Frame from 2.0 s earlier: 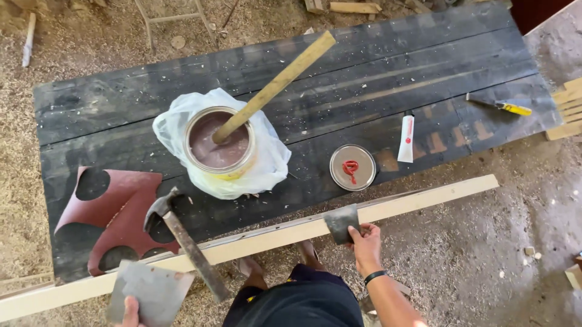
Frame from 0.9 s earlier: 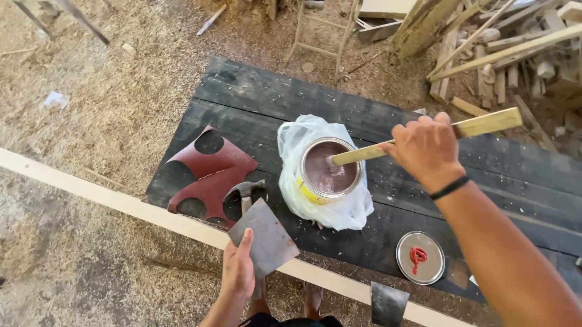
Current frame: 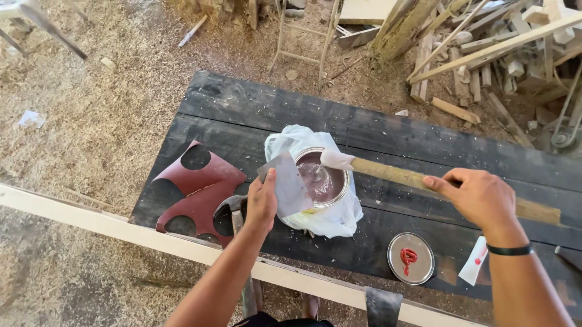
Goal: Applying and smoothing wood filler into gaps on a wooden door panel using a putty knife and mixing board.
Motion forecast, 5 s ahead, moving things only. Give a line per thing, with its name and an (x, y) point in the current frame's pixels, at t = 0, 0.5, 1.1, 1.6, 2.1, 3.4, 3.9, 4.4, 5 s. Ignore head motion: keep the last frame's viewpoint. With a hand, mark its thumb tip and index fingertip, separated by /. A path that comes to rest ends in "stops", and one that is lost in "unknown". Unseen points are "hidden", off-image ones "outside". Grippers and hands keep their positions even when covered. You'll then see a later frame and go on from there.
large square metal mixing plate: (286, 184) (294, 175) (300, 184) (298, 193) (293, 191) (261, 200) (233, 231) (247, 249) (243, 312)
small dark metal scraper: (383, 307) (383, 307) (383, 307) (383, 307) (383, 307) (383, 307) (383, 307) (410, 306) (423, 268)
wooden stirring stick: (440, 186) (440, 163) (405, 212) (405, 210) (434, 207) (410, 172) (385, 163) stops
left hand: (271, 171)/(282, 170) (279, 159)/(290, 161) (282, 159)/(295, 164) (285, 164)/(298, 172) (277, 164)/(287, 168) (236, 184)/(253, 183) (211, 217)/(225, 205) (229, 234)/(242, 218) (217, 307)/(230, 283)
right hand: (424, 182)/(443, 187) (480, 172)/(490, 181) (399, 215)/(416, 209) (408, 227)/(398, 200) (427, 227)/(419, 199) (375, 177)/(373, 172) (405, 295)/(416, 305) (412, 313)/(415, 304) (434, 276)/(420, 263)

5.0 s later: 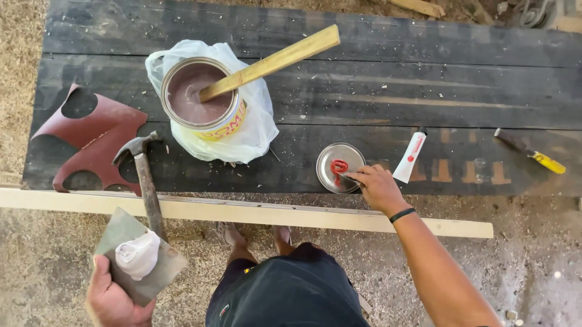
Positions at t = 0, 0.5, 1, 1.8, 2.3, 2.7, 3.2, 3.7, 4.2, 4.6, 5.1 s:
large square metal mixing plate: (139, 256) (142, 253) (155, 246) (261, 211) (265, 212) (254, 213) (259, 227) (248, 252) (278, 223) (259, 202) (240, 221)
small dark metal scraper: (351, 179) (350, 181) (344, 184) (307, 208) (274, 215) (270, 227) (298, 218) (303, 222) (319, 210) (331, 191) (262, 230)
left hand: (95, 257)/(120, 231) (97, 252)/(122, 227) (110, 243)/(135, 220) (235, 193)/(260, 193) (246, 198)/(265, 206) (231, 195)/(256, 193) (231, 200)/(262, 201) (227, 288)/(232, 228) (278, 255)/(281, 225) (250, 220)/(256, 197) (216, 200)/(243, 193)
right hand: (362, 186)/(348, 175) (360, 186)/(346, 177) (360, 194)/(344, 182) (334, 219)/(315, 205) (299, 245)/(261, 235) (295, 261)/(264, 251) (306, 243)/(290, 238) (325, 206)/(309, 193) (321, 197)/(305, 181) (349, 193)/(344, 167) (273, 259)/(256, 255)

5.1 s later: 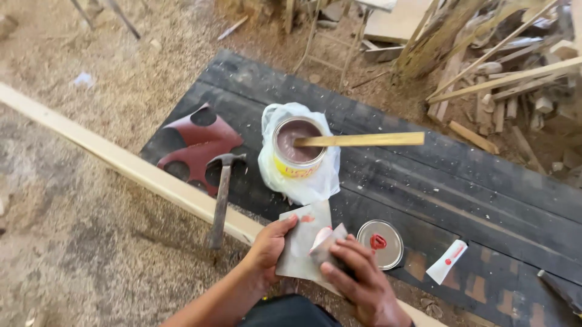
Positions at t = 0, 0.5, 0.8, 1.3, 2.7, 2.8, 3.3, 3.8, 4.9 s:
large square metal mixing plate: (304, 241) (307, 242) (306, 249) (310, 245) (315, 238) (312, 240) (317, 235) (377, 257) (326, 246)
small dark metal scraper: (331, 249) (333, 242) (326, 260) (340, 247) (344, 249) (356, 245) (369, 245) (378, 257) (362, 248)
left hand: (293, 216)/(313, 220) (299, 216)/(314, 223) (297, 219)/(314, 226) (297, 214)/(315, 219) (306, 208)/(326, 214) (304, 209)/(326, 216) (311, 201)/(328, 209) (358, 275)/(370, 251) (319, 211)/(338, 221)
right hand: (330, 278)/(325, 264) (364, 264)/(337, 240) (345, 278)/(321, 261) (337, 276)/(333, 262) (339, 279)/(340, 269) (355, 271)/(354, 258) (392, 243)/(381, 225) (381, 259)/(364, 242) (360, 274)/(352, 262)

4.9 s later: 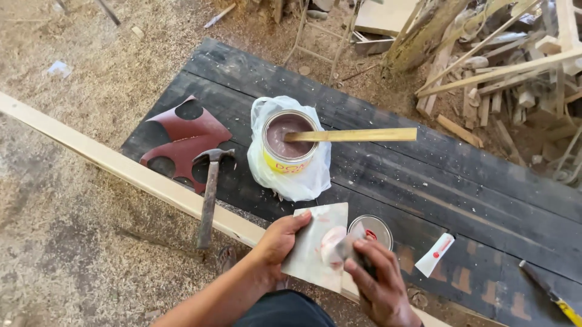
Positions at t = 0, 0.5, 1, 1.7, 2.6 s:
large square metal mixing plate: (316, 245) (315, 246) (312, 233) (332, 259) (57, 311)
small dark metal scraper: (353, 247) (344, 255) (331, 259) (313, 230) outside
left hand: (309, 210)/(328, 219) (309, 212)/(321, 221) (302, 211)/(319, 218) (305, 284)/(314, 254) (26, 294)/(51, 285)
right hand: (351, 273)/(343, 262) (366, 271)/(338, 251) (332, 292)/(317, 278) (348, 252)/(330, 238) outside

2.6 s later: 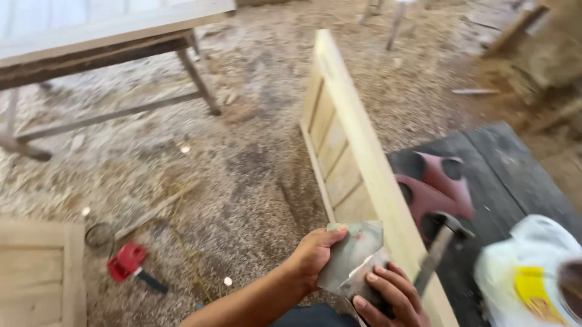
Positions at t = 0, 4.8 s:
large square metal mixing plate: (351, 254) (39, 105)
small dark metal scraper: (367, 280) (42, 63)
left hand: (343, 226)/(359, 235) (3, 109)/(18, 106)
right hand: (359, 302)/(357, 298) (90, 67)/(70, 66)

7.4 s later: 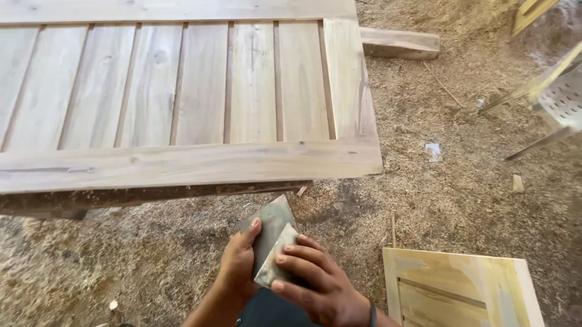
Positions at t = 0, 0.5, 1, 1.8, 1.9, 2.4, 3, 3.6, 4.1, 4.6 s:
large square metal mixing plate: (270, 231) (262, 162) (246, 146) (270, 142) (270, 142) (262, 128) (261, 129) (252, 131) (271, 127) (305, 164)
small dark metal scraper: (277, 258) (354, 175) (276, 148) (363, 134) (363, 140) (368, 139) (379, 136) (364, 140) (407, 152) (394, 128)
left hand: (253, 220)/(265, 227) (245, 144)/(261, 149) (230, 137)/(247, 141) (252, 129)/(260, 132) (253, 127)/(260, 129) (246, 111)/(254, 116) (246, 111)/(255, 116) (238, 113)/(246, 118) (256, 112)/(262, 114) (289, 153)/(289, 152)
right hand: (300, 286)/(289, 272) (357, 186)/(356, 169) (286, 175)/(265, 162) (360, 147)/(352, 136) (361, 147)/(352, 138) (367, 147)/(355, 141) (379, 145)/(369, 134) (353, 142)/(354, 140) (407, 144)/(399, 141) (399, 121)/(386, 120)

